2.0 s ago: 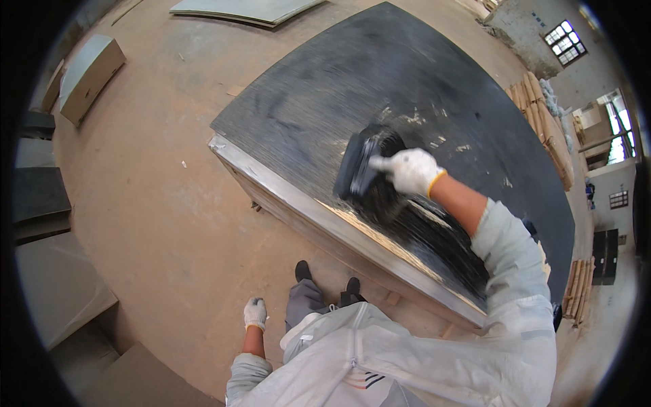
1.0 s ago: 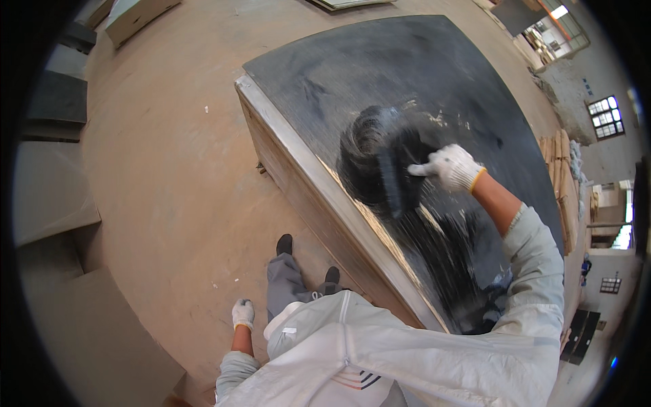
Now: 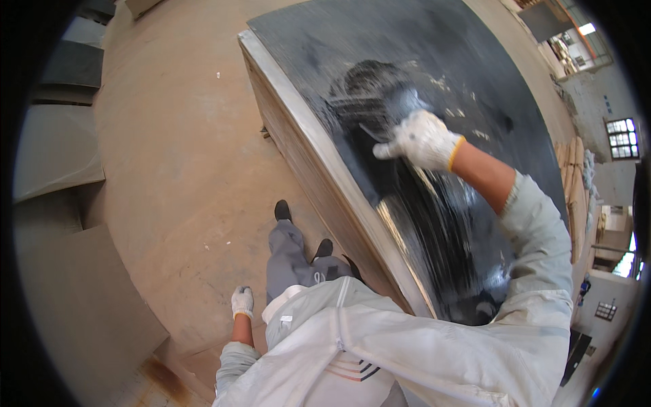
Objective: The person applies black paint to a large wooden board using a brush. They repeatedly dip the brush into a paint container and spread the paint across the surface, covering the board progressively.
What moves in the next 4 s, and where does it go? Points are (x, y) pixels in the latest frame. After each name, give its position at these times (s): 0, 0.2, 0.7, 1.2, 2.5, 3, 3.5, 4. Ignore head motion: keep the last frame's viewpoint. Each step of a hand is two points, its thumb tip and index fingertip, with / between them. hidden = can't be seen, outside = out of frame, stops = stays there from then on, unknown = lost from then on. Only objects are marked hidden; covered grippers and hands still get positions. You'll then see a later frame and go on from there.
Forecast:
wide black paint brush: (372, 158) (405, 236) (415, 259) (438, 278) (468, 336) (488, 289) (508, 258) (462, 255)
left hand: (248, 289)/(248, 289) (255, 286)/(256, 285) (256, 309)/(255, 308) (264, 320)/(263, 317) (279, 345)/(279, 345) (271, 320)/(271, 319) (246, 287)/(245, 287) (236, 216)/(237, 216)
right hand: (403, 149)/(382, 154) (431, 221)/(420, 224) (448, 248)/(429, 253) (467, 276)/(447, 275) (490, 338)/(478, 336) (492, 310)/(496, 291) (500, 276)/(502, 266) (468, 286)/(473, 273)

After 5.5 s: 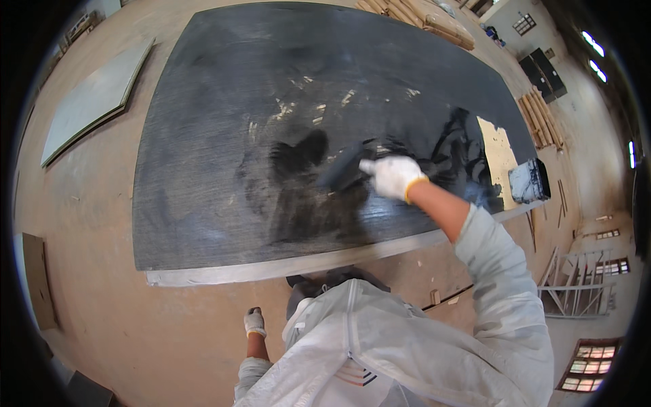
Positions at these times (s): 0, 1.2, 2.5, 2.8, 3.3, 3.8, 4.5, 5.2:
wide black paint brush: (348, 167) (362, 172) (297, 98) (262, 126) (252, 142) (299, 98) (312, 84) (301, 117)
left hand: (259, 306)/(261, 306) (262, 310)/(263, 309) (290, 345)/(290, 345) (306, 345)/(306, 345) (291, 340)/(292, 340) (304, 351)/(305, 350) (302, 343)/(302, 344) (294, 340)/(294, 339)
right hand: (386, 169)/(375, 160) (394, 185)/(381, 174) (313, 99)/(309, 98) (286, 117)/(277, 118) (277, 135)/(276, 133) (327, 98)/(316, 96) (336, 78)/(323, 76) (333, 100)/(323, 99)

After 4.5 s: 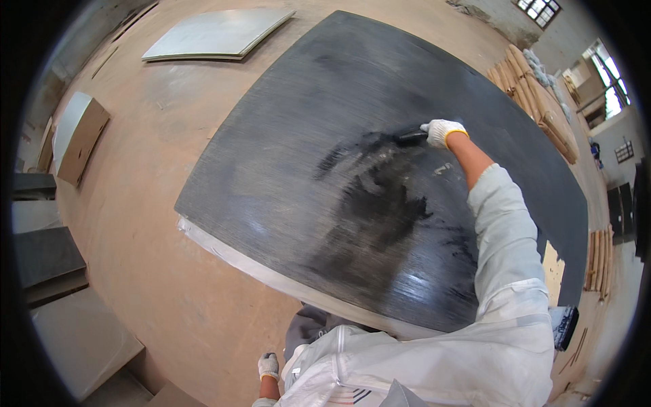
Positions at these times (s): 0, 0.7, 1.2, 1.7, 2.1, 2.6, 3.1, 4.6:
wide black paint brush: (409, 135) (385, 163) (345, 172) (326, 179) (355, 227) (410, 231) (414, 214) (431, 165)
left hand: (273, 351)/(273, 351) (268, 345)/(269, 344) (272, 348)/(273, 348) (273, 342)/(274, 341) (331, 310)/(331, 287) (401, 257)/(394, 229) (397, 235)/(393, 213) (416, 148)/(420, 152)
right hand: (434, 141)/(423, 132) (421, 162)/(413, 156) (375, 169)/(364, 162) (352, 185)/(348, 174) (365, 261)/(381, 239) (412, 270)/(399, 254) (465, 327)/(455, 328) (428, 377)/(423, 384)

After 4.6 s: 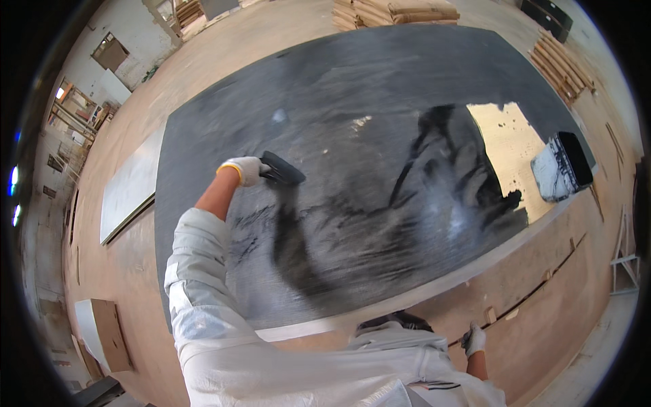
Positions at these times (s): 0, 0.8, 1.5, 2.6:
wide black paint brush: (280, 170) (278, 169) (328, 151) (495, 218)
left hand: (252, 174)/(265, 169) (257, 179)/(256, 177) (303, 150)/(298, 150) (498, 242)/(489, 224)
right hand: (473, 319)/(472, 329) (473, 315)/(471, 326) (487, 304)/(485, 316) (514, 267)/(514, 276)

